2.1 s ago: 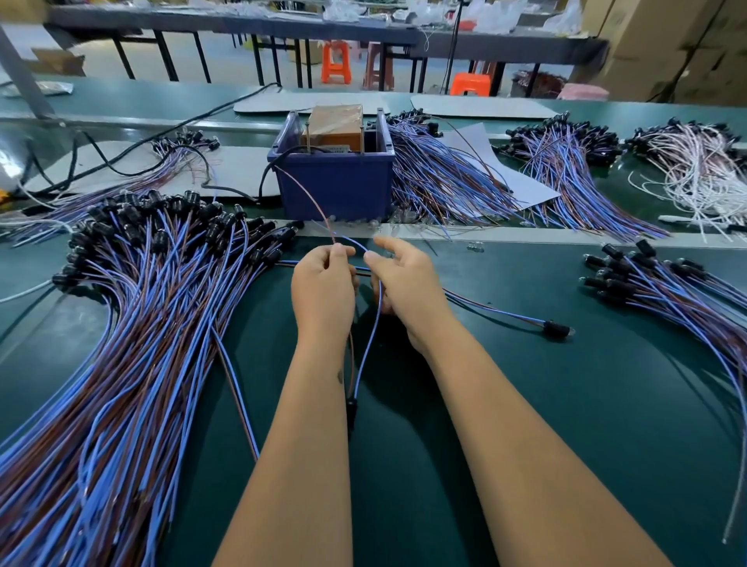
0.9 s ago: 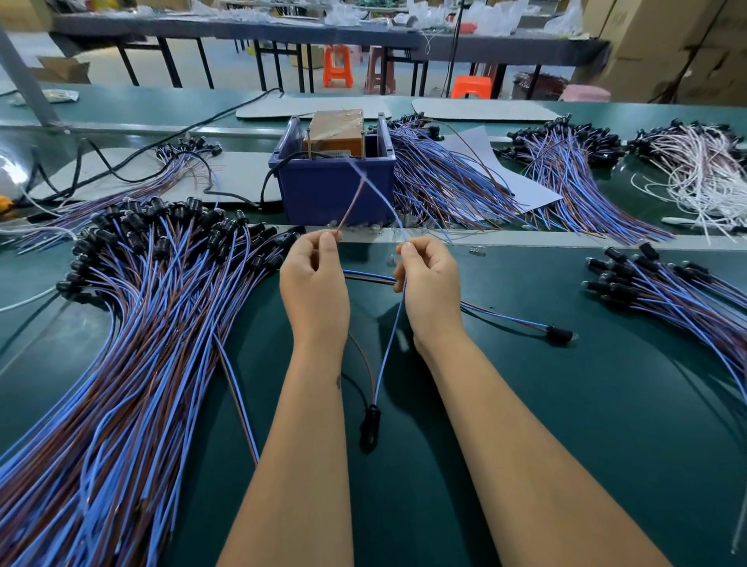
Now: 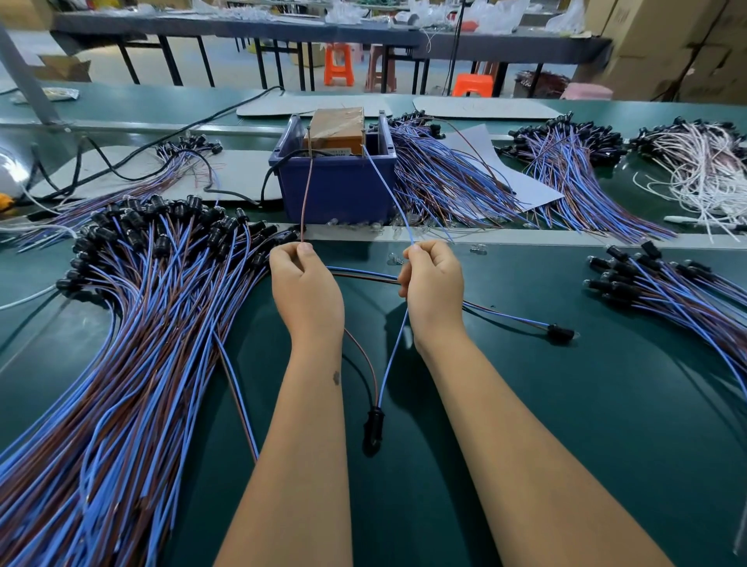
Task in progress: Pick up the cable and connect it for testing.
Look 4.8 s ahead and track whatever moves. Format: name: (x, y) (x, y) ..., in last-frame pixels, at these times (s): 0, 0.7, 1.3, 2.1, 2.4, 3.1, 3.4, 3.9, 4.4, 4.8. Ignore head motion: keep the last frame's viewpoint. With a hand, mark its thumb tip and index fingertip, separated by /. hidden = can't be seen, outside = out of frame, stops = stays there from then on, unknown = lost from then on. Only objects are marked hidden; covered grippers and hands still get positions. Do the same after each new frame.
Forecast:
blue and brown cable with bulb socket: (406, 311) (404, 318) (378, 355) (325, 312) (372, 243) (444, 293) (540, 325) outside hidden hidden
blue and brown cable with bulb socket: (385, 277) (385, 277) (385, 277) (385, 277) (385, 277) (385, 277) (385, 277) (385, 277) (385, 277) (414, 302)
left hand: (298, 245)/(312, 249) (297, 245)/(311, 248) (345, 234)/(369, 239) unknown
right hand: (413, 254)/(405, 258) (411, 261)/(400, 268) (362, 252)/(354, 266) (329, 285)/(310, 271) (359, 250)/(350, 252) (466, 227)/(450, 235) (562, 258)/(552, 280) (727, 323)/(724, 310) (575, 272)/(567, 252) (435, 313)/(432, 312)

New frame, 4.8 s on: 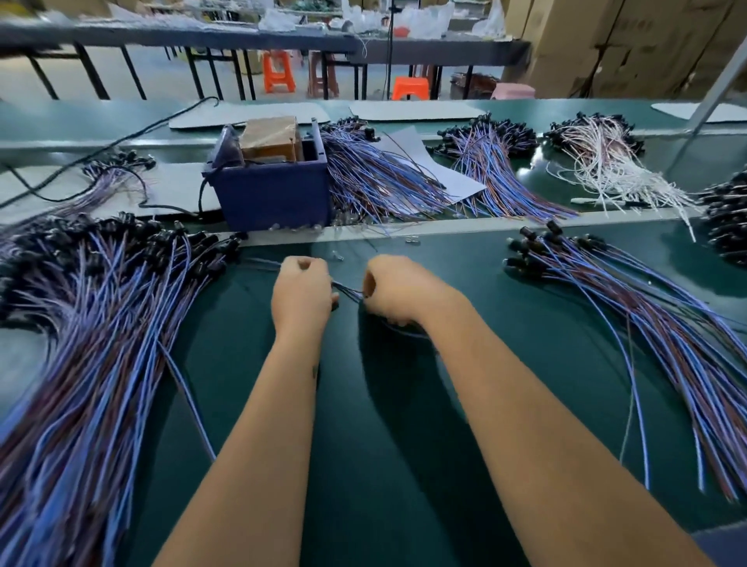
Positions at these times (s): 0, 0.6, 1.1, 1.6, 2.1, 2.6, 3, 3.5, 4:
blue and brown cable with bulb socket: (353, 293) (340, 351) (370, 404) (364, 372) (345, 322) (315, 325) (298, 342) (283, 333) (282, 329)
left hand: (315, 266)/(322, 265) (304, 264)/(317, 253) (280, 268)/(295, 257) (281, 269)/(299, 259) (321, 265)/(332, 285) (282, 264)/(287, 254) (252, 251)/(267, 247) (239, 261)/(250, 242) (237, 258)/(241, 236)
right hand: (373, 301)/(371, 301) (327, 271)/(340, 283) (334, 276)/(322, 271) (343, 302)/(341, 285) (331, 253)/(333, 267) (328, 247)/(326, 256) (325, 251)/(314, 244) (336, 255)/(319, 230) (336, 251)/(324, 225)

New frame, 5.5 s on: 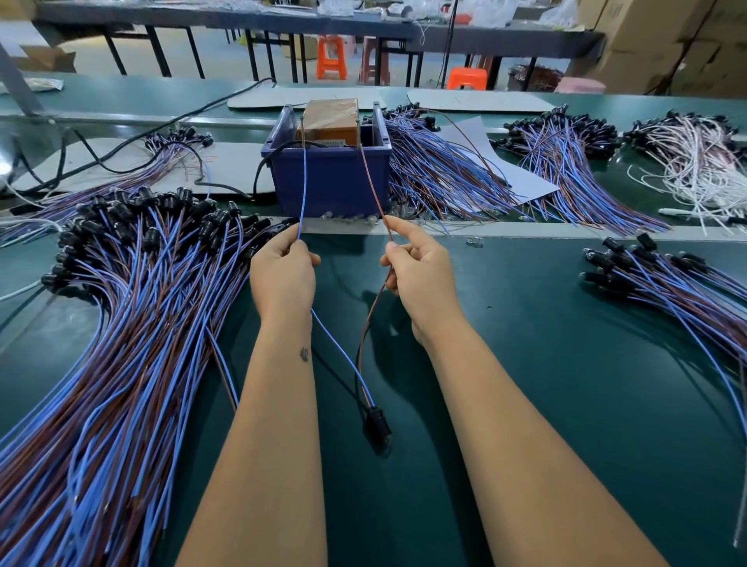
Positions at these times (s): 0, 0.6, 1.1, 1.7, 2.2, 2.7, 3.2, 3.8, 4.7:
blue and brown cable with bulb socket: (317, 318) (316, 318) (316, 318) (347, 331) (332, 317) (303, 327) (423, 248) outside hidden
left hand: (295, 246)/(302, 222) (296, 245)/(302, 222) (295, 244)/(300, 222) (344, 228)/(372, 233) (290, 232)/(307, 248) (282, 241)/(289, 240) (388, 235)/(407, 238) (632, 398)/(703, 404) (363, 265)/(377, 260)
right hand: (392, 244)/(383, 215) (391, 247)/(381, 217) (388, 248)/(378, 217) (357, 250)/(364, 243) (321, 305)/(325, 278) (305, 340)/(295, 325) (486, 224)/(481, 227) (699, 283)/(690, 291) (383, 267)/(376, 258)

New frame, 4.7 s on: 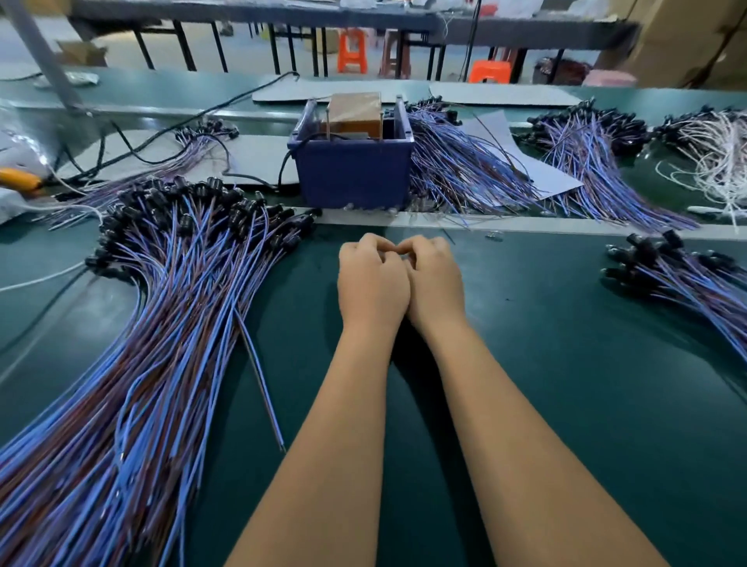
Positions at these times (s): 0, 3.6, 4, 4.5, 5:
blue and brown cable with bulb socket: hidden (434, 300) (421, 289) (374, 291) (394, 292)
left hand: (383, 255)/(397, 251) (357, 238)/(378, 230) (351, 247)/(371, 237) (357, 233)/(379, 229) (360, 238)/(382, 233)
right hand: (402, 257)/(396, 249) (428, 242)/(410, 232) (427, 254)/(417, 246) (379, 266)/(369, 275) (391, 250)/(384, 244)

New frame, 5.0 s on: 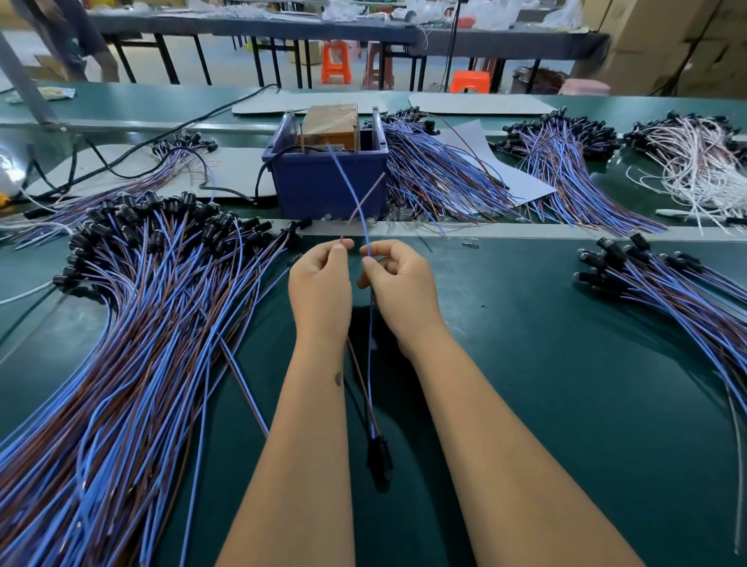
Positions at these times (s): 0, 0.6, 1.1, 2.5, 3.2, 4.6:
blue and brown cable with bulb socket: (371, 302) (374, 296) (376, 294) (365, 299) (344, 287) outside
left hand: (336, 249)/(357, 244) (306, 245)/(321, 234) (303, 245)/(318, 234) (339, 241)/(359, 235) (316, 234)/(313, 250) (726, 432)/outside
right hand: (366, 260)/(360, 254) (379, 253)/(370, 246) (380, 248)/(372, 239) (357, 249)/(354, 237) (320, 282)/(331, 253) (701, 284)/(735, 276)

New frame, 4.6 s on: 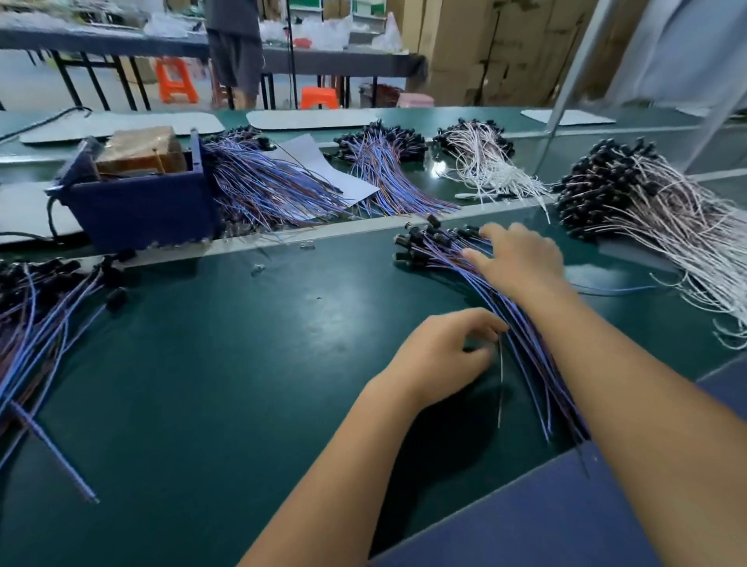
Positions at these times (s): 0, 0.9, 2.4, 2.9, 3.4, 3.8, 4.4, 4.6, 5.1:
blue and brown cable with bulb socket: hidden hidden (199, 318) (215, 327) (213, 319) (210, 316) (215, 313) (222, 316) (230, 307)
left hand: (483, 345)/(504, 329) (150, 297)/(137, 299) (164, 268)/(186, 265) (185, 269)/(131, 271) (165, 283)/(176, 267) (175, 270)/(183, 269) (150, 288)/(165, 286) (184, 284)/(193, 308) (153, 261)/(171, 264)
right hand: (467, 245)/(489, 235) (212, 275)/(203, 274) (182, 279)/(188, 324) (187, 273)/(190, 280) (195, 274)/(192, 285) (197, 273)/(193, 282) (201, 273)/(197, 282) (203, 270)/(199, 276) (222, 265)/(215, 265)

